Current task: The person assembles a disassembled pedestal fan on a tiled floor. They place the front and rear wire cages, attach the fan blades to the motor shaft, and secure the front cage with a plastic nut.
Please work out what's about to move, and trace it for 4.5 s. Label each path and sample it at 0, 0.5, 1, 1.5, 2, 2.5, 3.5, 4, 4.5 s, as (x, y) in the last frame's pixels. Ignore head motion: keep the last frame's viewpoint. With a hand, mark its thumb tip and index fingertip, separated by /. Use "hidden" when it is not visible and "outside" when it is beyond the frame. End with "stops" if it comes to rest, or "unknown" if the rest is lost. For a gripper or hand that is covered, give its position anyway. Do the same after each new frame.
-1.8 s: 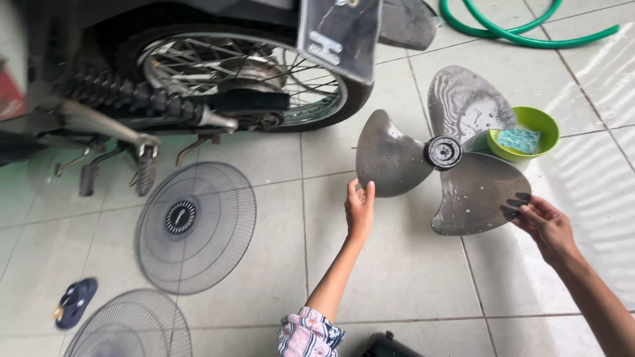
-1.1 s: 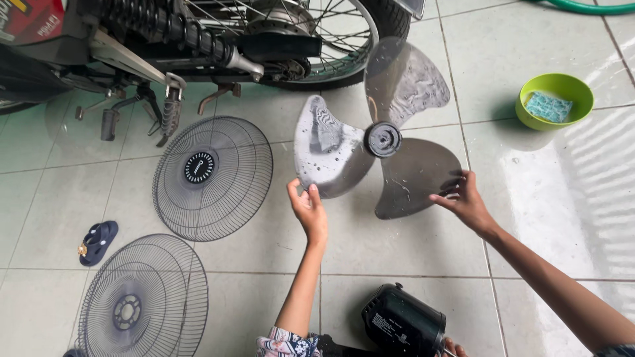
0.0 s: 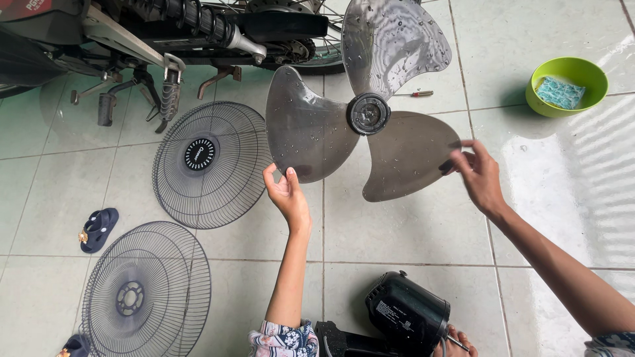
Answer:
three-blade translucent fan propeller: (368, 114) (368, 119) (364, 113) (368, 122) (368, 135) (365, 129) (350, 123) (326, 124) (253, 155)
left hand: (291, 169)/(281, 163) (291, 172)/(282, 165) (292, 174)/(282, 168) (293, 180)/(284, 174) (282, 174)/(274, 165) (272, 149)/(264, 135) (296, 169)/(291, 155) (288, 172)/(278, 158) (222, 197)/(195, 185)
right hand: (452, 153)/(453, 148) (449, 144)/(451, 149) (461, 139)/(449, 146) (413, 178)/(448, 134) (452, 114)/(476, 86) (465, 108)/(463, 105) (442, 130)/(439, 130) (419, 124)/(414, 118) (335, 125)/(327, 121)

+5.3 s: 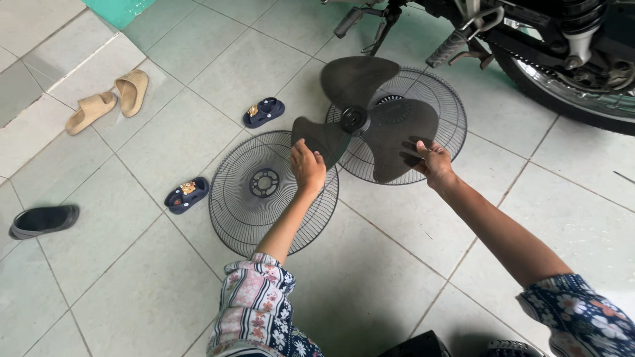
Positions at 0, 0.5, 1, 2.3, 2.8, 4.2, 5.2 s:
three-blade translucent fan propeller: (353, 119) (367, 116) stops
left hand: (317, 154)/(302, 140) (343, 164)/(333, 151) (364, 163)/(356, 147) (556, 239)/(586, 223) (550, 239)/(589, 228) (559, 238)/(603, 218) outside
right hand: (419, 143)/(413, 142) (413, 150)/(407, 148) (417, 156)/(410, 158) outside outside outside outside

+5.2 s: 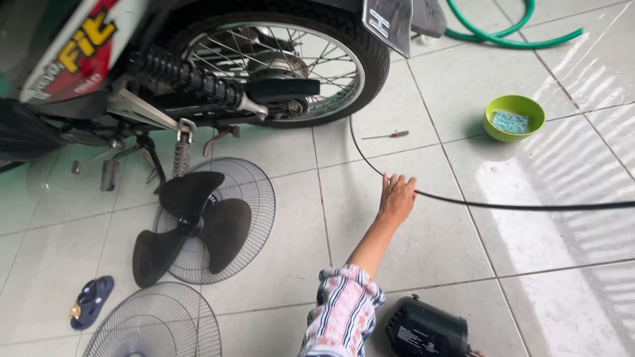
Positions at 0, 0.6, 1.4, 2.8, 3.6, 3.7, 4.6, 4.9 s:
thin black plastic cage rim strip: (422, 193) (378, 222) (327, 239) (236, 260) (256, 260) stops
left hand: (413, 192)/(412, 186) (364, 213)/(372, 209) (329, 222)/(331, 222) (250, 253)/(252, 242) (295, 256)/(289, 233) (296, 259)/(293, 235) (387, 237)/(379, 206) (381, 237)/(377, 209)
right hand: (520, 261)/(516, 245) outside/(455, 350) (547, 230)/(534, 227) (431, 232)/(420, 228) (415, 278)/(412, 250) (411, 287)/(408, 252) (444, 269)/(438, 241) (443, 268)/(440, 240)

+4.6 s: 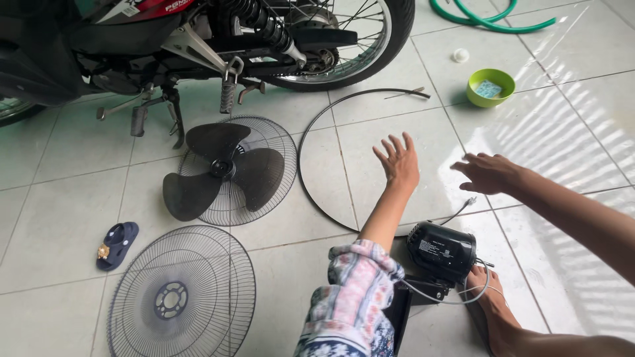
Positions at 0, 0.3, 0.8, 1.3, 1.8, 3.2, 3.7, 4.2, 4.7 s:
black fan motor with mounting base: (440, 252) (440, 252) (440, 252) (440, 252) (440, 252) (418, 243) (394, 239) (324, 237) (260, 272)
left hand: (408, 162)/(402, 132) (400, 166)/(399, 138) (421, 176)/(414, 154) (413, 177)/(417, 164) (429, 259)/(437, 211) (404, 265)/(403, 213) (381, 263)/(371, 216) (318, 261)/(292, 227) (256, 299)/(225, 271)
right hand: (461, 187)/(454, 165) (460, 185)/(456, 164) (482, 162)/(504, 160) (478, 227)/(464, 227) (485, 242)/(453, 229) (440, 220)/(431, 227) (407, 216)/(407, 227) (325, 211)/(329, 218) (254, 244)/(266, 251)

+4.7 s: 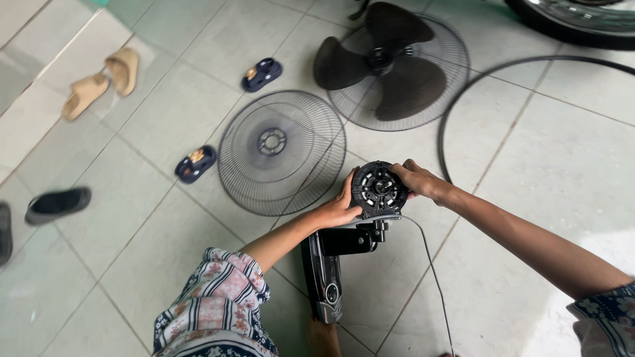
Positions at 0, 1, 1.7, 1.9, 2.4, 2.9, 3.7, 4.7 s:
rear wire fan cage with open hub: (279, 149) (279, 149) (279, 149) (279, 149) (279, 149) (279, 149) (286, 150) (229, 108)
black fan motor with mounting base: (379, 191) (360, 192) (371, 197) (370, 195) (371, 189) (368, 188) (364, 195) (364, 195)
left hand: (360, 209)/(353, 168) (340, 185)/(341, 170) (352, 192)/(356, 179) (355, 178)/(356, 176) (351, 185)/(339, 168) (335, 204)/(327, 164) (318, 150)/(289, 140) (287, 123)/(253, 123)
right hand: (394, 165)/(397, 179) (382, 175)/(380, 182) (394, 201)/(397, 192) (391, 199)/(396, 183) (402, 173)/(394, 168) (400, 175)/(389, 172) (417, 170)/(409, 176) (427, 161)/(420, 161)

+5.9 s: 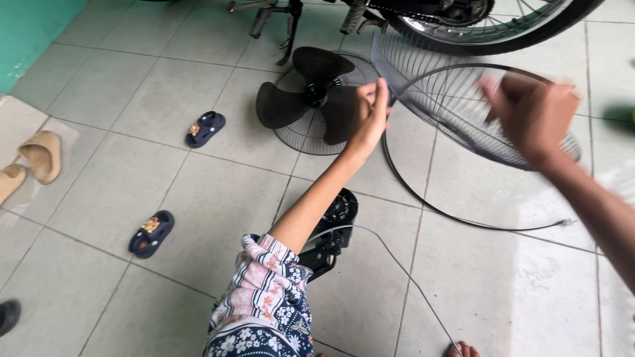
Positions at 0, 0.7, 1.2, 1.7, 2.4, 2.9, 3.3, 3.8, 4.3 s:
rear wire fan cage with open hub: (466, 111) (457, 160) (455, 151) (468, 129) (456, 153) (466, 125) (452, 151) (453, 144) (462, 147)
left hand: (384, 85)/(378, 89) (393, 168)/(363, 156) (394, 184)/(373, 165) (401, 178)/(375, 151) (398, 193)/(371, 171) (403, 181)/(373, 154) (400, 183)/(380, 182) (395, 187)/(376, 170) (408, 182)/(389, 174)
right hand: (484, 82)/(502, 111) (486, 169)/(484, 171) (526, 189)/(516, 184) (539, 185)/(546, 159) (527, 206)/(523, 187) (540, 191)/(537, 168) (526, 194)/(514, 194) (528, 192)/(518, 185) (539, 189)/(528, 189)

